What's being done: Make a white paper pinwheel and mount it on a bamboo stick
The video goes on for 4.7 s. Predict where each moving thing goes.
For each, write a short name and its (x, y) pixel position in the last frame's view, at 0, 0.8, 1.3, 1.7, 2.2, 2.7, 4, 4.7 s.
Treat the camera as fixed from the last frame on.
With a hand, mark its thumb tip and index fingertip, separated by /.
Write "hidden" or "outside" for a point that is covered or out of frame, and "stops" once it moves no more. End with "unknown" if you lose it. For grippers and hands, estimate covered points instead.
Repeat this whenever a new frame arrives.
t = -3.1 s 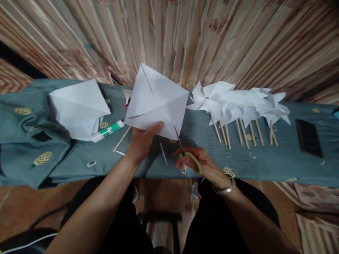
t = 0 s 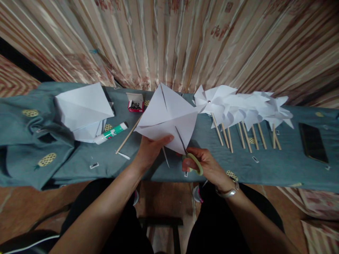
white paper square with diagonal cuts: (169, 119) (169, 117) (168, 118) (168, 117) (171, 121) (170, 121) (182, 127) (154, 109)
green-handled scissors: (188, 155) (187, 155) (186, 154) (187, 155) (187, 154) (186, 154) (216, 128) (188, 156)
left hand: (173, 136)/(166, 123) (172, 135)/(165, 122) (172, 136)/(163, 120) (173, 136)/(165, 124) (174, 138)/(167, 124) (174, 139)/(165, 123) (161, 129)/(173, 131) (165, 124)/(158, 112)
right hand: (183, 160)/(185, 165) (182, 161)/(183, 162) (179, 164)/(182, 162) (183, 162)/(184, 164) (182, 160)/(178, 158) (178, 162)/(181, 161) (201, 134)/(204, 131) (186, 163)/(180, 163)

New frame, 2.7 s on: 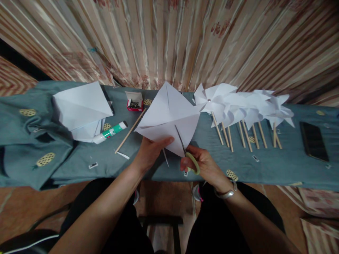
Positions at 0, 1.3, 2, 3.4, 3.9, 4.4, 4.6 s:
white paper square with diagonal cuts: (170, 120) (181, 126) (153, 108) (163, 114) (166, 117) (167, 118) (170, 120)
green-handled scissors: (186, 153) (217, 126) (188, 156) stops
left hand: (174, 138)/(165, 122) (160, 128)/(173, 130) (164, 123)/(157, 111) (170, 130)/(164, 120) (173, 135)/(168, 124) (174, 135)/(168, 127) (175, 137)/(170, 129)
right hand: (178, 161)/(181, 160) (201, 134)/(204, 130) (186, 163)/(180, 162) (183, 169)/(182, 165) (181, 169)/(180, 163) (181, 170)/(179, 161) (181, 169)/(179, 161)

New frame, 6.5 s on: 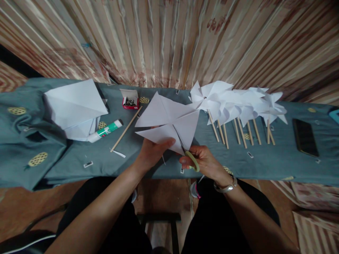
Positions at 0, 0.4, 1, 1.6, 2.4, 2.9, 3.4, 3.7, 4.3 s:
white paper square with diagonal cuts: (170, 123) (161, 121) (172, 138) (172, 135) (169, 136) (167, 133) (167, 133) (167, 133) (168, 131)
green-handled scissors: (185, 151) (200, 152) (211, 136) (217, 135) stops
green and white glue stick: (106, 130) (106, 130) (106, 130) (106, 130) (106, 130) (106, 132) (163, 147) (192, 129) (185, 128)
white glue stick cap: (93, 138) (93, 138) (93, 138) (93, 138) (93, 138) (117, 145) (146, 154) (142, 141) (135, 136)
left hand: (175, 140)/(167, 133) (168, 135)/(163, 122) (155, 139)/(151, 132) (172, 157)/(173, 144) (169, 158)/(171, 143) (101, 139)/(102, 130) (154, 155)/(157, 148) (147, 144)/(149, 137) (170, 153)/(174, 143)
right hand: (176, 163)/(183, 163) (192, 162)/(193, 151) (215, 145)/(217, 139) (179, 133)/(185, 121) (195, 122)/(195, 111) (190, 126)/(191, 115) (161, 153)/(160, 139) (195, 122)/(189, 127) (177, 129)/(181, 127)

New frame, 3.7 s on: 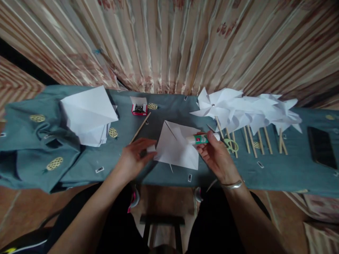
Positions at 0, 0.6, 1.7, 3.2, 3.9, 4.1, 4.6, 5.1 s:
green and white glue stick: (202, 139) (194, 137) (186, 138) (188, 140) (195, 137) (192, 141) (179, 146) (174, 149)
white glue stick cap: (151, 149) (144, 143) (144, 143) (144, 143) (144, 144) (144, 142) (155, 145) (156, 149)
left hand: (156, 152)/(158, 144) (178, 161)/(182, 151) (183, 165)/(185, 150) (184, 167)/(186, 152) (149, 146)/(149, 135) (147, 146)/(149, 139) (159, 151)/(160, 141) (157, 153)/(160, 143)
right hand: (205, 133)/(198, 136) (186, 137)/(189, 135) (177, 142)/(181, 139) (182, 144)/(183, 136) (203, 131)/(195, 133) (197, 138)/(190, 137) (183, 150)/(182, 143) (176, 153)/(176, 146)

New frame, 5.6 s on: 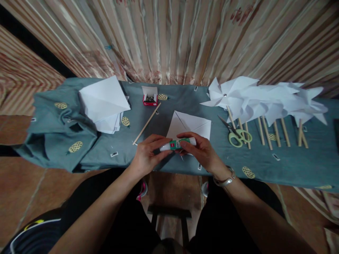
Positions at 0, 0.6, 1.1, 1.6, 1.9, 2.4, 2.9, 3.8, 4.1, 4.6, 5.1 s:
green and white glue stick: (179, 144) (132, 127) stops
white glue stick cap: (164, 147) (121, 134) stops
left hand: (171, 150)/(172, 141) (137, 136)/(130, 120) (188, 153)/(190, 150) (188, 151)/(189, 150) (189, 153)/(195, 144) (188, 151)/(193, 147) (188, 150)/(193, 147) (188, 150)/(194, 147) (172, 139)/(179, 137) (187, 150)/(188, 148) (184, 154)/(185, 156)
right hand: (181, 142)/(178, 136) (210, 147)/(202, 140) (212, 153)/(199, 143) (202, 144)/(201, 142) (195, 140)/(193, 140) (192, 138)/(192, 138) (192, 137)/(193, 136) (206, 130)/(200, 115) (207, 131)/(202, 123) (208, 141)/(198, 135) (201, 145)/(198, 142)

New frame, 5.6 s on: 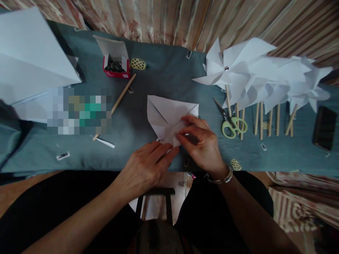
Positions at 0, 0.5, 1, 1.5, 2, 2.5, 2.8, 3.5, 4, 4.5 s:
white paper square with diagonal cuts: (172, 126) (171, 127) (171, 127) (171, 127) (171, 125) (173, 126) (173, 124) (167, 129) (166, 130) (165, 133)
left hand: (170, 159)/(177, 151) (170, 160)/(176, 154) (171, 161)/(176, 154) (172, 160)/(177, 154) (172, 159)/(175, 156) (171, 157)/(179, 149) (156, 148)/(164, 143) (165, 157)/(167, 154) (163, 160)/(165, 158) (163, 163)/(163, 161)
right hand: (180, 135)/(178, 136) (180, 135)/(176, 134) (180, 136)/(173, 134) (180, 138)/(171, 134) (178, 139)/(167, 132) (191, 124)/(181, 111) (194, 117)/(187, 107) (201, 145)/(183, 137) (179, 140)/(179, 139) (180, 137)/(178, 139)

